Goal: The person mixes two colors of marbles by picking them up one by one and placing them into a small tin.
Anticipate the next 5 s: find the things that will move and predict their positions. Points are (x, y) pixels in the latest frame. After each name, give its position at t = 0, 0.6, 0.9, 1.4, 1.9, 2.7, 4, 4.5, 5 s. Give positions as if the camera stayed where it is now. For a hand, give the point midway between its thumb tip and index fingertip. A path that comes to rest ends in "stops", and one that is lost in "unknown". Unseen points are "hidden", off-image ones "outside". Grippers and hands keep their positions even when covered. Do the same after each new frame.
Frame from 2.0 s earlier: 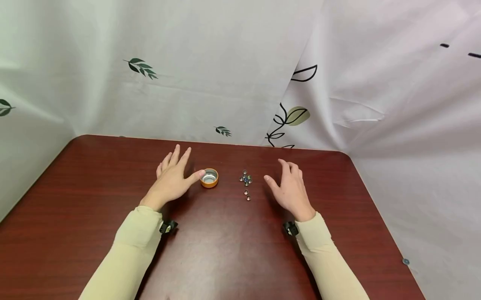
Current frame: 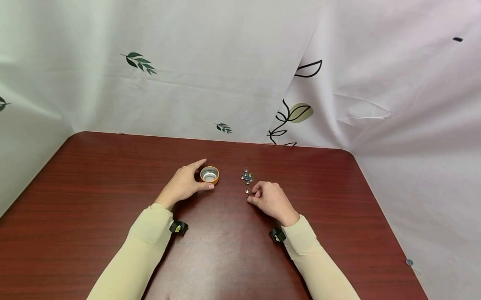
small silver marble: (250, 196) (249, 196) (249, 196) (249, 196) (250, 196) (246, 190) (231, 180) (221, 175) (218, 174)
right hand: (247, 199) (245, 200) (245, 200) (246, 199) (247, 199) (244, 194) (226, 182) (216, 177) (213, 176)

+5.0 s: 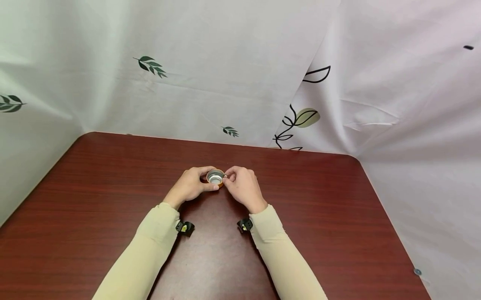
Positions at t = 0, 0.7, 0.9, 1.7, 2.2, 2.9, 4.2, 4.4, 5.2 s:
right hand: (220, 178) (216, 176) (217, 176) (217, 178) (217, 178) (217, 177) (222, 174) (225, 174) (237, 175)

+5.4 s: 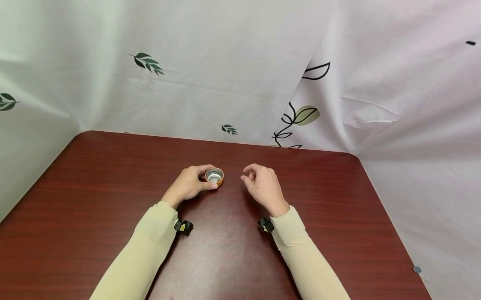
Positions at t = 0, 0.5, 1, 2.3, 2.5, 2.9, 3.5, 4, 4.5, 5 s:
right hand: (239, 175) (244, 178) (247, 184) (247, 192) stops

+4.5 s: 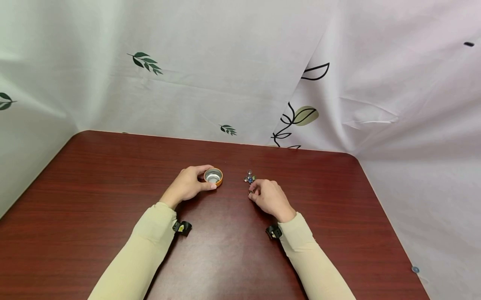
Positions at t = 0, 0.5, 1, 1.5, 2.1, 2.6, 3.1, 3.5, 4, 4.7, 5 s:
small silver marble: (250, 193) (250, 192) (251, 191) (252, 190) (252, 189) (251, 188) (241, 183) (235, 180) (229, 177) (225, 175) (222, 175)
right hand: (246, 196) (246, 196) (247, 194) (248, 193) (248, 192) (247, 191) (235, 187) (230, 182) (224, 179) (219, 178) (216, 177)

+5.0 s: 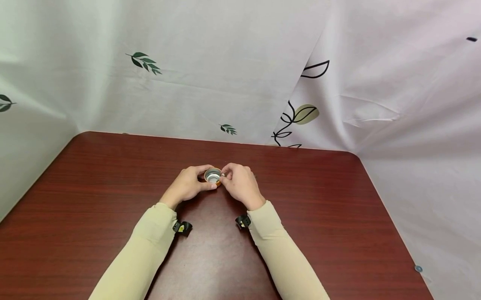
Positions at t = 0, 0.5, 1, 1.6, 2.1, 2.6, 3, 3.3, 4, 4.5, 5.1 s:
right hand: (216, 177) (212, 177) (211, 176) (213, 176) (213, 176) (214, 174) (216, 172) (217, 172) (223, 171) (230, 171) (239, 170)

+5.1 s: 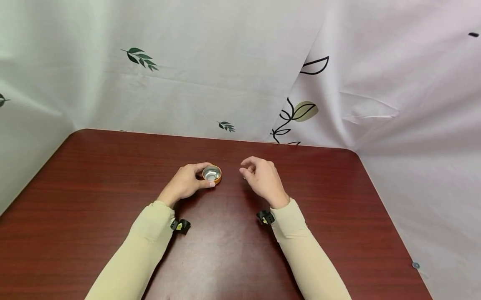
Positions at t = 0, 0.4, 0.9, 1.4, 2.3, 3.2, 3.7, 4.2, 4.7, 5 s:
right hand: (237, 168) (243, 169) (248, 170) (254, 168) (258, 171) (252, 179) stops

